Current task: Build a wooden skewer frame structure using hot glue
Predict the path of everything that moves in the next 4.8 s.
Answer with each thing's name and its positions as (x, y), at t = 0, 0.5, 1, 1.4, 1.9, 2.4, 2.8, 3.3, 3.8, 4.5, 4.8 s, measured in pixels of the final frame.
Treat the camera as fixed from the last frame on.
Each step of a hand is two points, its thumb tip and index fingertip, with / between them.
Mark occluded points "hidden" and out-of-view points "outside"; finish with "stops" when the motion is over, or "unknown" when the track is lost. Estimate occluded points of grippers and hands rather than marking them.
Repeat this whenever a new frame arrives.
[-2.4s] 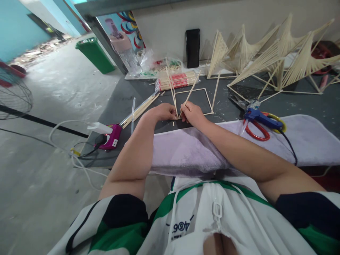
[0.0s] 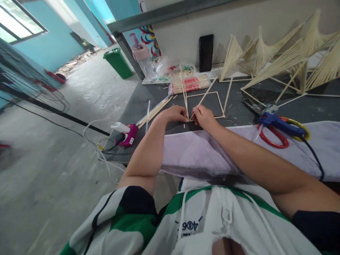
single wooden skewer: (203, 98) (204, 98) (203, 98) (202, 98) (202, 100) (202, 99) (201, 102) (201, 103) (200, 102) (210, 107) (213, 116)
left hand: (187, 122)/(185, 119) (186, 122)/(185, 119) (187, 122)/(186, 120) (187, 123)/(186, 120) (187, 122)/(187, 120) (188, 121)/(187, 119) (185, 119)/(184, 117) (185, 99)/(185, 99) (187, 97)/(186, 96) stops
right hand: (193, 109)/(192, 113) (194, 108)/(193, 113) (194, 108)/(193, 113) (191, 116)/(191, 116) (193, 119)/(191, 119) (193, 118)/(193, 118) (193, 119)/(191, 119) (192, 120)/(191, 120) (192, 119)/(191, 120) (208, 120)/(201, 118) (244, 134)/(234, 138)

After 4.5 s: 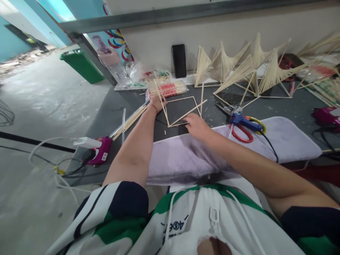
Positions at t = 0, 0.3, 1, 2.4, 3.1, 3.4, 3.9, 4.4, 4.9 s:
single wooden skewer: (189, 113) (193, 120) stops
blue hot glue gun: (244, 121) (244, 121) (244, 121) (244, 121) (242, 121) (240, 122) (272, 118) (271, 122) (272, 124)
left hand: (166, 103)/(165, 102) (166, 103)/(166, 103) (166, 104)/(166, 104) (165, 102)/(166, 102) (167, 105)/(173, 103) (189, 123)/(194, 124) (193, 119)/(195, 120) (196, 121)/(196, 121) (197, 120)/(196, 121)
right hand: (188, 125)/(182, 123) (220, 135)/(212, 139) (179, 98)/(176, 99) (223, 95)/(220, 94) (251, 125)/(245, 120) (245, 126)/(238, 115) (280, 125)/(275, 116) (280, 128)/(277, 122) (244, 127)/(243, 120)

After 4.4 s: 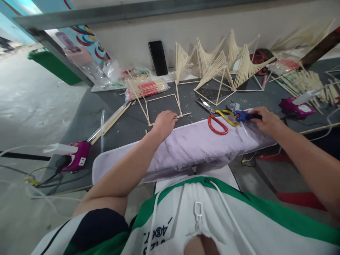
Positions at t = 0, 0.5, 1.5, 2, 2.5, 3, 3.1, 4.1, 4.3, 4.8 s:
scissors with red and yellow handles: (215, 115) (214, 115) (215, 108) (222, 99) (209, 130) (203, 131) (201, 131) (199, 133) (200, 133) (202, 138)
right hand: (254, 120)/(250, 114) (222, 122)/(221, 115) (222, 109)/(222, 110) (236, 109)/(223, 114) (222, 140)/(212, 125) (214, 140)/(209, 127) (213, 140)/(208, 128) (208, 140)/(205, 130) (206, 139)/(205, 131) (217, 145)/(206, 133)

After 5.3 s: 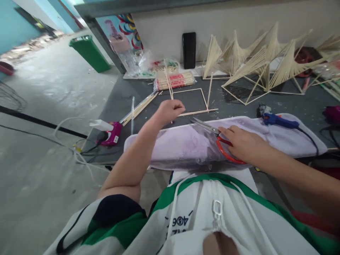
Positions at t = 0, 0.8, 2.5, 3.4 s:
scissors with red and yellow handles: (217, 132) (197, 131) (189, 107) (185, 104)
left hand: (183, 110)/(183, 113) (178, 108)/(177, 110) (173, 91)/(171, 94) (173, 90)/(171, 94)
right hand: (232, 143)/(220, 130) (207, 139)/(201, 130) (198, 111)/(195, 109) (189, 112)/(189, 107)

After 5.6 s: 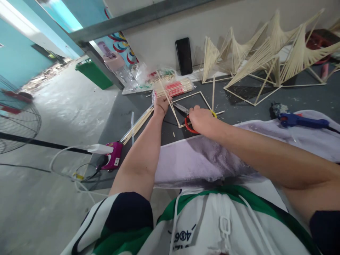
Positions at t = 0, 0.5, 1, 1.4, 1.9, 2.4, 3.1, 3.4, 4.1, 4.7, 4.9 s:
single wooden skewer: (203, 119) (203, 119) (203, 119) (203, 119) (203, 119) (203, 119) (203, 119) (223, 116) hidden (199, 102) (196, 102)
scissors with red and yellow handles: (189, 113) (190, 112) (210, 149) (197, 153) (185, 144) (156, 140) (158, 143) stops
left hand: (171, 98)/(171, 102) (171, 97)/(170, 101) (175, 99)/(175, 103) (169, 99)/(169, 98) (150, 120)/(150, 130) (160, 136)/(159, 132) (182, 120)/(183, 121) (198, 125)/(198, 126) (185, 115)/(185, 114) (184, 128)/(182, 126) (187, 125)/(183, 127)
right hand: (194, 119)/(193, 114) (196, 119)/(194, 114) (225, 159)/(211, 146) (213, 160)/(198, 151) (196, 155)/(187, 143) (190, 162)/(184, 159) (229, 113)/(223, 109) (227, 116)/(223, 116) (221, 108)/(222, 108) (186, 117)/(186, 120) (186, 119)/(186, 123)

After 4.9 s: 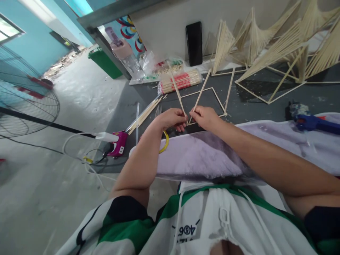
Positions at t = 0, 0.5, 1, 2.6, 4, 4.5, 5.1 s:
single wooden skewer: (200, 96) (200, 96) (196, 96) (196, 96) (188, 96) (194, 96) (192, 93)
blue hot glue gun: (316, 123) (316, 123) (316, 123) (316, 123) (312, 121) (334, 115) (254, 124)
left hand: (191, 120)/(187, 122) (186, 124)/(184, 123) (187, 121)/(185, 123) (184, 122)/(183, 123) (192, 112)/(188, 117) (193, 116)/(189, 121) (193, 116)/(188, 121)
right hand: (190, 113)/(190, 118) (191, 117)/(189, 118) (190, 118)/(191, 122) (190, 118)/(192, 121) (312, 127)/(307, 111) (325, 121)/(327, 103) (243, 133)/(240, 129)

